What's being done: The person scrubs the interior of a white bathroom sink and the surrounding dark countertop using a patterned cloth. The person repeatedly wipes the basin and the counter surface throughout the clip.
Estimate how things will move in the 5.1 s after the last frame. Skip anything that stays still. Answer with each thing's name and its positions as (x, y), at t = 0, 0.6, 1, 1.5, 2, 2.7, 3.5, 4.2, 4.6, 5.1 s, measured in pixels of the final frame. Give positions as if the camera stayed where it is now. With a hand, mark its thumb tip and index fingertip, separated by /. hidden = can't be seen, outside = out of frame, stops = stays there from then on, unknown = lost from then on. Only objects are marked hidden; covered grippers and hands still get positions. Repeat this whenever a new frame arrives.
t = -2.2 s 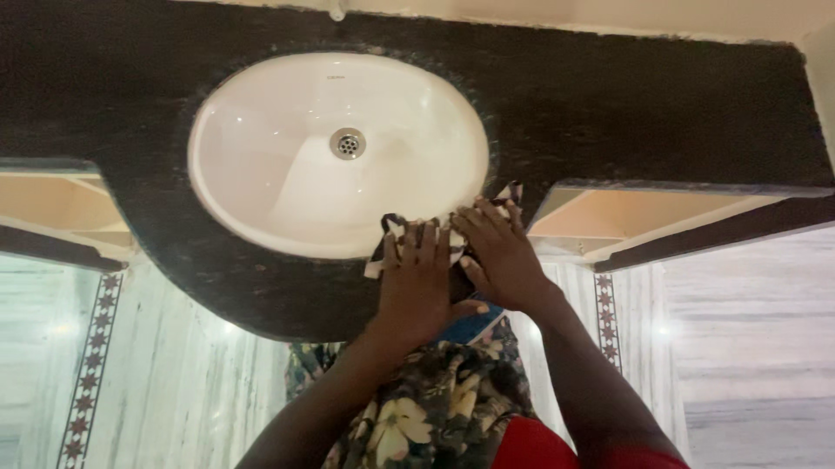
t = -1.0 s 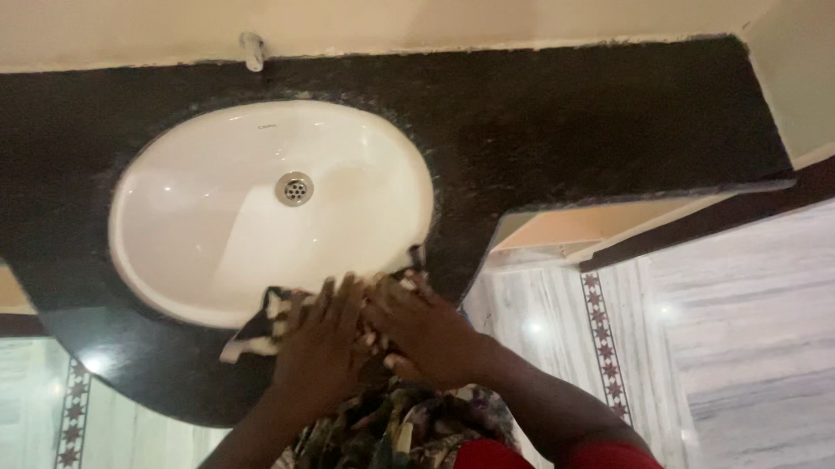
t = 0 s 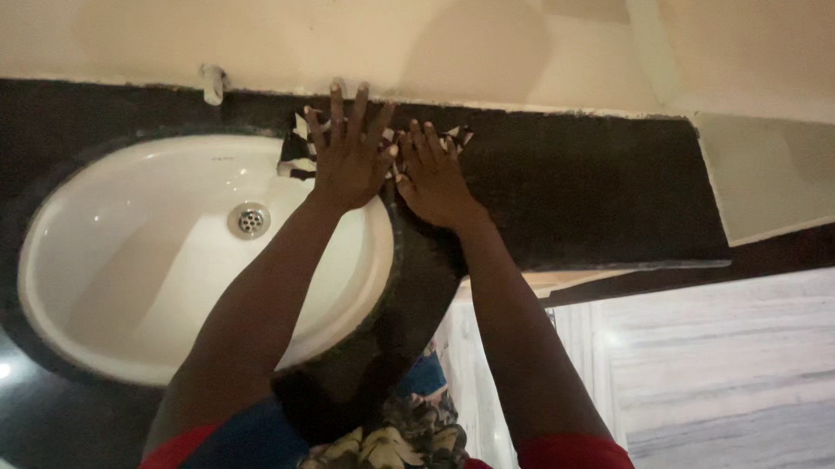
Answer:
black and cream patterned cloth: (381, 149) (391, 282) (237, 365) (37, 376) (247, 400) (445, 168) (456, 117) (391, 298) (204, 411) (266, 383)
left hand: (397, 150)/(390, 103) (409, 305)/(390, 247) (239, 401)/(252, 345) (52, 363)/(62, 325) (260, 453)/(265, 369) (462, 205)/(468, 152) (460, 126)/(452, 92) (394, 321)/(390, 276) (217, 442)/(196, 393) (276, 416)/(261, 378)
right hand: (400, 178)/(403, 136) (395, 309)/(397, 258) (255, 439)/(247, 367) (64, 466)/(72, 363) outside/(267, 406) (460, 198)/(476, 155) (462, 134)/(486, 104) (392, 321)/(400, 273) (204, 453)/(208, 380) (279, 423)/(285, 361)

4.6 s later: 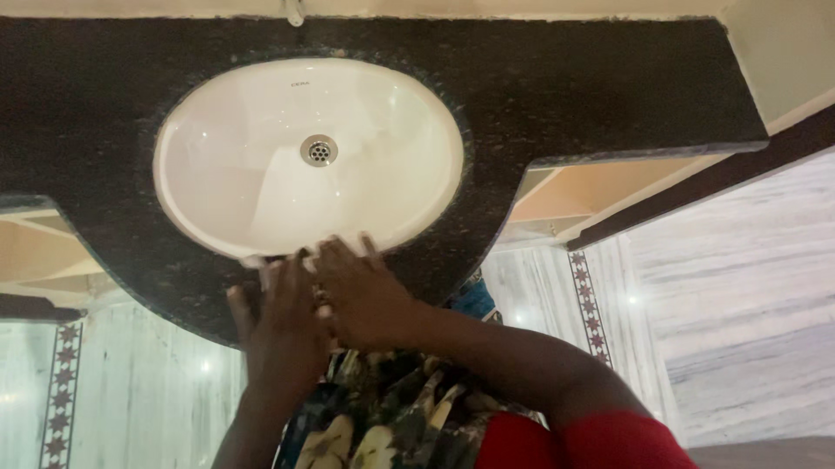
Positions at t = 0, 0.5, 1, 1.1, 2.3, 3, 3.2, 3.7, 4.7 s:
black and cream patterned cloth: (311, 284) (364, 263) (272, 265) (247, 268) (386, 237) (134, 177) (107, 111) (129, 73) (339, 259)
left hand: (325, 312)/(303, 267) (379, 290)/(363, 254) (282, 289)/(281, 264) (262, 288)/(255, 258) (379, 266)/(385, 234) (144, 179)/(119, 129) (119, 119)/(79, 59) (141, 67)/(126, 15) (332, 280)/(314, 239)
right hand: (316, 320)/(310, 259) (377, 303)/(378, 247) (278, 305)/(276, 257) (259, 297)/(257, 248) (399, 248)/(390, 211) (168, 215)/(175, 206) (129, 174)/(134, 143) (131, 126)/(150, 114) (369, 266)/(366, 237)

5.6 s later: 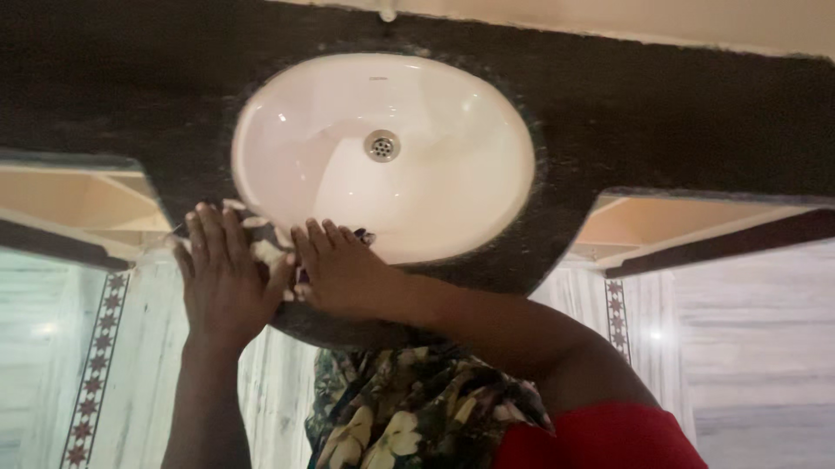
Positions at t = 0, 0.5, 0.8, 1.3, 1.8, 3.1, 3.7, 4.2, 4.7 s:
black and cream patterned cloth: (270, 248) (472, 275) (582, 236) (633, 96) (436, 3) (509, 182) (496, 16) (401, 110) (416, 200)
left hand: (285, 256)/(219, 209) (479, 313)/(463, 253) (593, 286)/(585, 228) (635, 114)/(648, 73) (434, 39)/outside (509, 203)/(509, 177) (484, 75)/(494, 13) (392, 140)/(388, 114) (408, 210)/(402, 205)
right hand: (302, 289)/(302, 228) (486, 323)/(482, 259) (590, 241)/(596, 187) (643, 83)/(668, 44) (432, 10)/outside (539, 200)/(511, 184) (508, 117)/(497, 51) (414, 154)/(413, 118) (449, 235)/(434, 198)

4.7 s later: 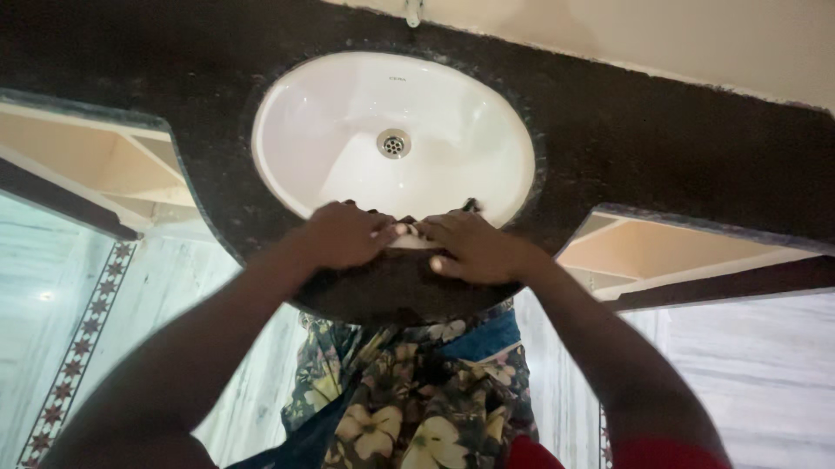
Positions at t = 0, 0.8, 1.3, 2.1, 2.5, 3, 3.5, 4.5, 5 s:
black and cream patterned cloth: (404, 227) (374, 298) (503, 307) (423, 297) (497, 293) (510, 293) (442, 288) (579, 269) (640, 156)
left hand: (395, 236)/(391, 228) (356, 299)/(351, 271) (503, 334)/(503, 278) (415, 304)/(426, 276) (500, 312)/(503, 287) (530, 312)/(524, 281) (452, 316)/(456, 280) (585, 297)/(578, 249) (639, 160)/(644, 114)
right hand: (433, 266)/(423, 225) (393, 333)/(390, 274) (500, 336)/(500, 295) (426, 315)/(421, 270) (515, 297)/(525, 268) (544, 294)/(542, 267) (475, 322)/(471, 272) (592, 296)/(595, 242) (651, 170)/(670, 132)

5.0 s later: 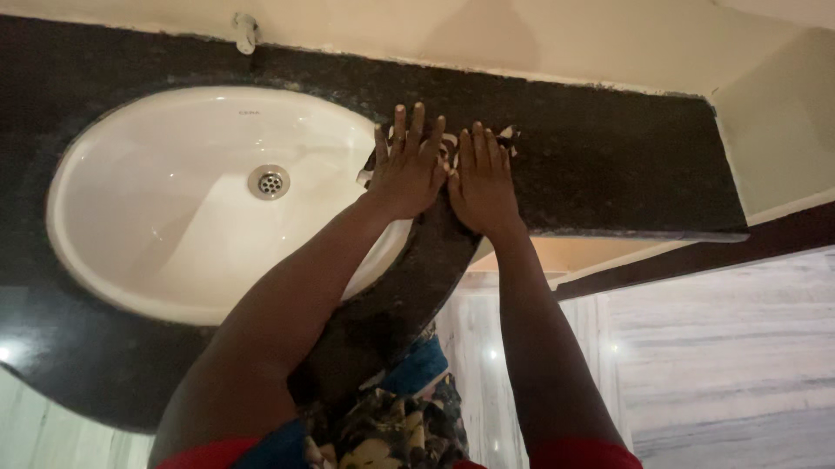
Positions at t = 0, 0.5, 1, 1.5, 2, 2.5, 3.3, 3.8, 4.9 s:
black and cream patterned cloth: (444, 159) (408, 253) (364, 318) (356, 312) (220, 360) (311, 310) (268, 325) (136, 353) (135, 360)
left hand: (442, 164)/(437, 119) (406, 271)/(402, 230) (379, 364)/(367, 311) (398, 389)/(373, 304) (266, 421)/(226, 330) (345, 390)/(314, 303) (296, 416)/(270, 319) (175, 391)/(147, 322) (181, 400)/(129, 324)
right hand: (458, 172)/(467, 134) (421, 271)/(424, 224) (379, 318)/(379, 273) (375, 320)/(376, 277) (252, 373)/(247, 317) (329, 326)/(329, 279) (288, 350)/(285, 301) (171, 376)/(176, 310) (163, 373)/(165, 313)

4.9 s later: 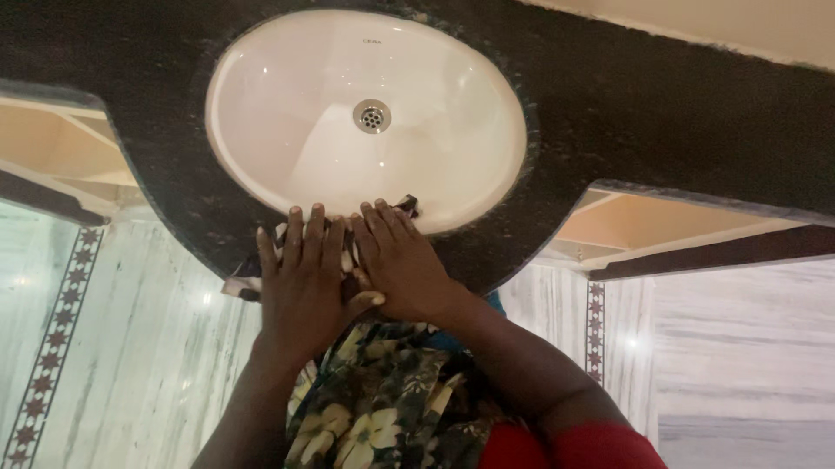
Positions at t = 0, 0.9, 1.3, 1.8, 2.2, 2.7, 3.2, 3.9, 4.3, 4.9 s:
black and cream patterned cloth: (339, 251) (375, 254) (438, 250) (377, 265) (393, 264) (571, 171) (644, 15) (557, 151) (546, 160) (601, 54)
left hand: (387, 292)/(338, 216) (422, 316)/(382, 226) (480, 326)/(446, 232) (425, 332)/(399, 246) (444, 329)/(395, 237) (594, 250)/(575, 154) (675, 59)/outside (557, 197)/(549, 124) (565, 197)/(551, 144) (633, 106)/(597, 70)
right hand: (356, 269)/(358, 213) (390, 276)/(391, 221) (451, 284)/(453, 228) (393, 290)/(391, 228) (404, 292)/(408, 231) (566, 201)/(585, 147) (630, 52)/outside (562, 177)/(569, 119) (565, 177)/(552, 134) (595, 67)/(600, 8)

